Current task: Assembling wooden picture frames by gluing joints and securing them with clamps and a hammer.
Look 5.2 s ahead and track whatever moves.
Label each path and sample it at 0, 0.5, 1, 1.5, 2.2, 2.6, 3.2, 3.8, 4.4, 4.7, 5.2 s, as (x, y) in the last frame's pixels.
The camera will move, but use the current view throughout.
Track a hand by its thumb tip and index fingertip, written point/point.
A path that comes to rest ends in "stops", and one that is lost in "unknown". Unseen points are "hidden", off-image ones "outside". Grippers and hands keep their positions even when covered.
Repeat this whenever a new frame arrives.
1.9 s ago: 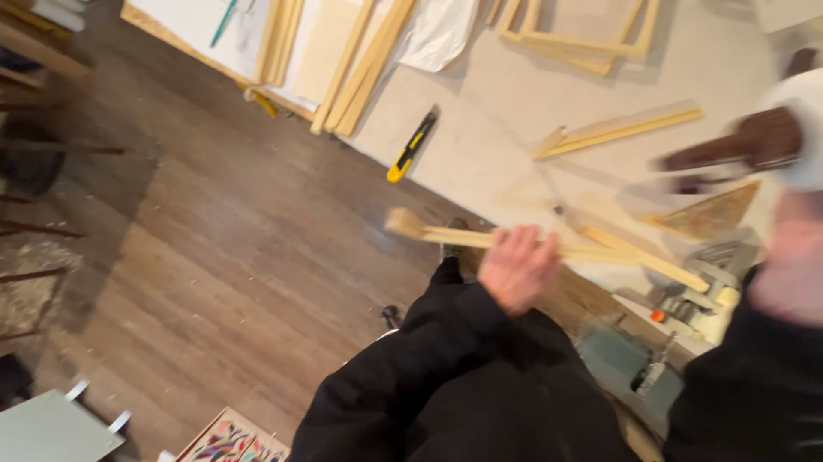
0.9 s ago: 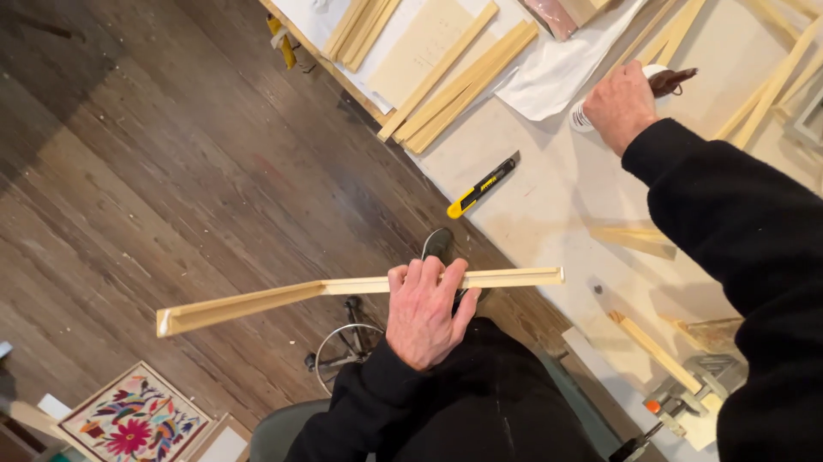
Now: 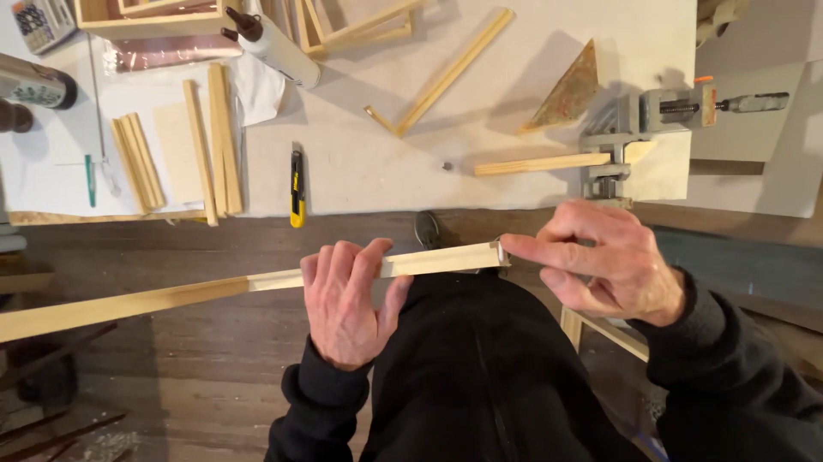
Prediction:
L-shaped wooden frame half: (273, 280) (283, 282) (286, 284) (289, 280) (288, 278) (288, 278) (287, 280) (237, 289) (367, 328) (358, 255) (330, 285)
left hand: (409, 277)/(385, 245) (424, 277)/(398, 244) (428, 283)/(402, 249) (432, 283)/(407, 247) (433, 280)/(409, 245) (433, 278)/(409, 245) (432, 282)/(407, 246) (295, 354)/(297, 302) outside/(209, 405) (433, 432)/(377, 460) (449, 267)/(500, 225)
right hand: (549, 262)/(512, 243) (566, 290)/(536, 275) (571, 276)/(540, 259) (573, 272)/(541, 256) (573, 272)/(543, 253) (581, 282)/(547, 260) (592, 285)/(555, 262) (594, 186)/(569, 146) (518, 221)/(535, 110) (524, 222)/(573, 118) (538, 248)/(569, 166)

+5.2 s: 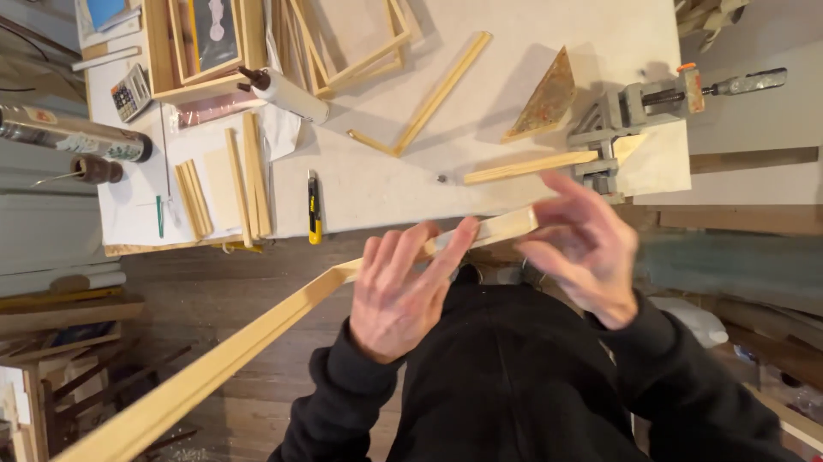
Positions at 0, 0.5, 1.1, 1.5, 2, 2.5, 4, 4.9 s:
L-shaped wooden frame half: (328, 282) (330, 265) (327, 256) (323, 255) (324, 256) (323, 260) (478, 148) (578, 2)
L-shaped wooden frame half: (424, 118) (424, 118) (424, 118) (424, 118) (424, 118) (424, 118) (424, 118) (420, 138)
left hand: (440, 266)/(473, 218) (431, 278)/(468, 235) (426, 284)/(464, 235) (427, 288)/(462, 236) (426, 289)/(465, 239) (425, 290)/(463, 239) (548, 283)/(597, 271) (461, 116)/(446, 86)
right hand: (526, 245)/(550, 165) (564, 249)/(536, 235) (573, 257)/(549, 247) (575, 265)/(546, 247) (565, 261)/(536, 244) (565, 251)/(535, 232) (524, 196)/(507, 150) (618, 57)/(646, 4)

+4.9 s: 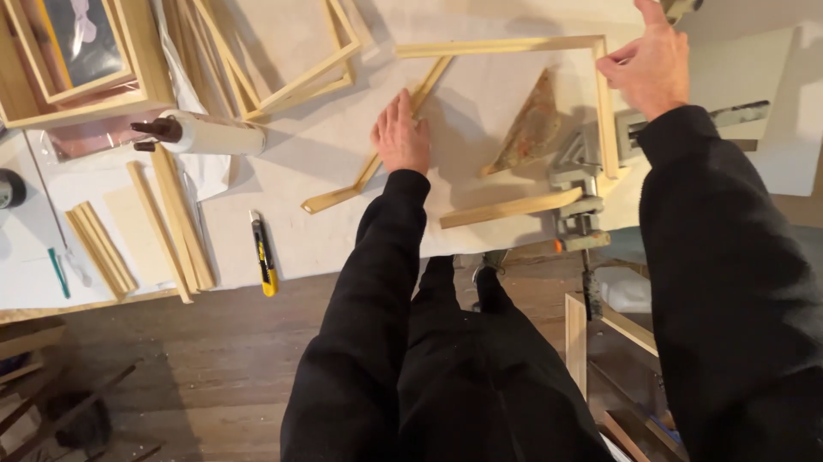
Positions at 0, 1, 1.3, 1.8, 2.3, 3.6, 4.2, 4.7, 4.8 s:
L-shaped wooden frame half: (553, 44) (562, 63) (555, 95) stops
L-shaped wooden frame half: (375, 163) (308, 262) (302, 292) (298, 296) (300, 296) (294, 297) (292, 300) (292, 303) (288, 306)
left hand: (422, 124)/(402, 90) (392, 235)/(407, 197) (399, 268)/(416, 227) (399, 302)/(428, 258) (405, 304)/(433, 264) (407, 311)/(434, 268) (404, 314)/(429, 270) stops
right hand: (597, 61)/outside (609, 59)/outside (592, 95)/(598, 72) (583, 278)/(553, 256) (596, 282)/(570, 269) (583, 275)/(557, 260) (599, 277)/(570, 266) (601, 303)/(573, 289) (602, 304)/(572, 287)

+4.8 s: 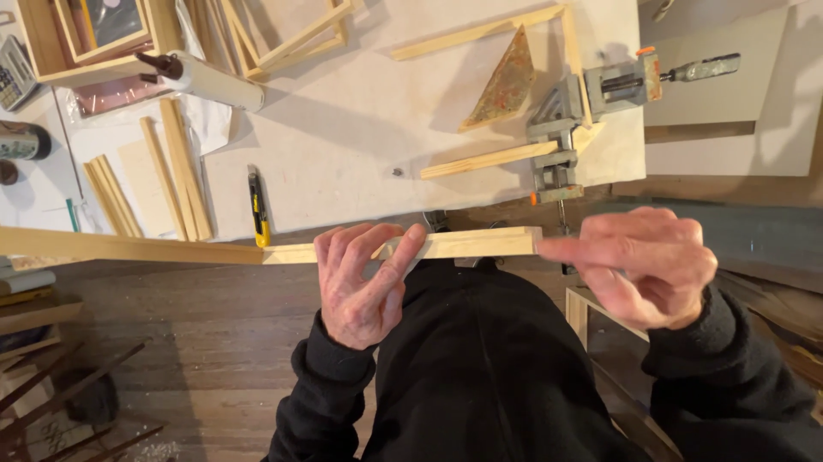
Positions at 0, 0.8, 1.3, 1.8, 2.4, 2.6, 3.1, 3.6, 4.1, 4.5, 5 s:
L-shaped wooden frame half: (283, 254) (288, 256) (285, 260) (285, 274) (384, 194) (363, 187) (302, 239) stops
left hand: (396, 276)/(420, 229) (398, 278)/(421, 231) (393, 278)/(416, 231) (234, 297)/(222, 236) (228, 176)/(122, 96) (536, 205)/(581, 150) (441, 231)/(488, 182) (427, 253)/(475, 208) (427, 259)/(471, 212) (427, 260)/(473, 215) (428, 264)/(476, 217)
right hand: (588, 251)/(559, 235) (593, 247)/(558, 221) (604, 234)/(572, 220) (549, 133)/(548, 68) (561, 146)/(572, 54) (551, 153)/(571, 64) (567, 203)/(588, 136) (565, 217)/(545, 200) (575, 233)/(555, 220) (587, 238)/(563, 224) (583, 230)/(562, 212)

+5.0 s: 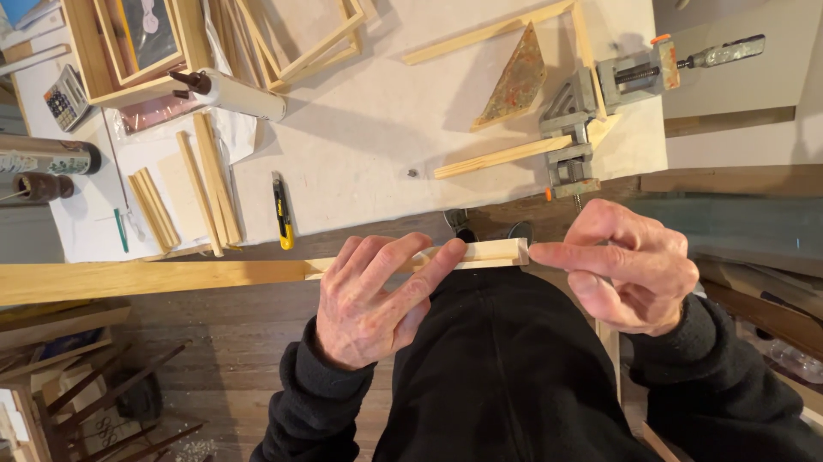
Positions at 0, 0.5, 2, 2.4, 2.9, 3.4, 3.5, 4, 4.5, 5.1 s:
L-shaped wooden frame half: (288, 271) (285, 272) (281, 273) (280, 275) (281, 281) (276, 285) (273, 289) (330, 268) (504, 228) (446, 132)
left hand: (415, 288)/(457, 246) (417, 287)/(456, 246) (412, 289)/(449, 244) (410, 290)/(447, 246) (409, 295)/(445, 250) (403, 284)/(437, 245) (392, 283)/(429, 249) (435, 285)/(464, 255) (373, 150)/(356, 99) (381, 29)/(383, 19)
right hand: (569, 258)/(545, 242) (565, 267)/(536, 251) (565, 267)/(535, 249) (560, 258)/(531, 241) (558, 252)/(530, 233) (602, 245)/(580, 223) (693, 186)/(662, 181) (630, 152)/(591, 143) (649, 188)/(636, 185) (642, 259)/(632, 260)

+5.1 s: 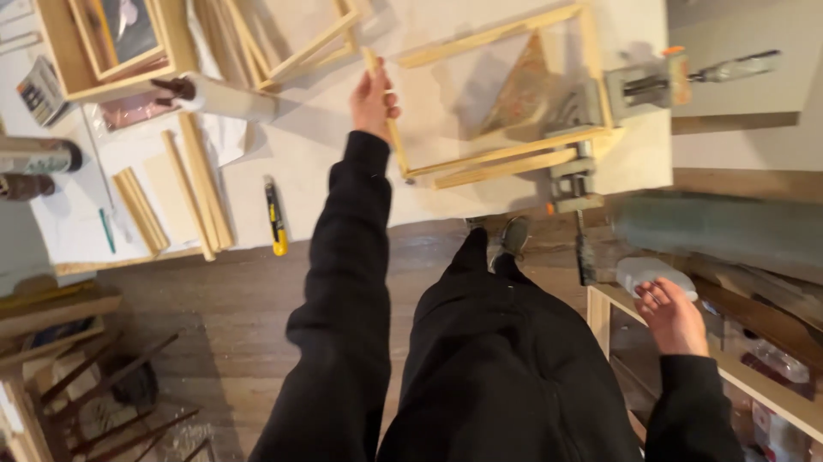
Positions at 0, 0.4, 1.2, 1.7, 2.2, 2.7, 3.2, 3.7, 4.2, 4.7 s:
L-shaped wooden frame half: (453, 164) (455, 165) (470, 155) stops
mottled triangular block: (519, 92) (519, 92) (519, 92) (519, 92) (519, 92) (519, 92) (519, 92) (547, 18) (575, 9) (596, 29)
left hand: (380, 69)/(383, 58) (393, 74)/(397, 78) (418, 125)/(429, 81) (461, 248)/(492, 140) (730, 156)/(788, 90) (656, 164)/(694, 147) (502, 66)/(497, 49) (496, 83)/(492, 62) (514, 76)/(511, 53) (539, 80)/(538, 55)
right hand: (667, 281)/(657, 282) (674, 277)/(664, 273) (605, 230)/(544, 210) (566, 361)/(518, 231) (775, 359)/(763, 224) (766, 101)/(742, 66) outside (628, 38)/(628, 13) (635, 75)/(626, 27) (580, 43)/(589, 19)

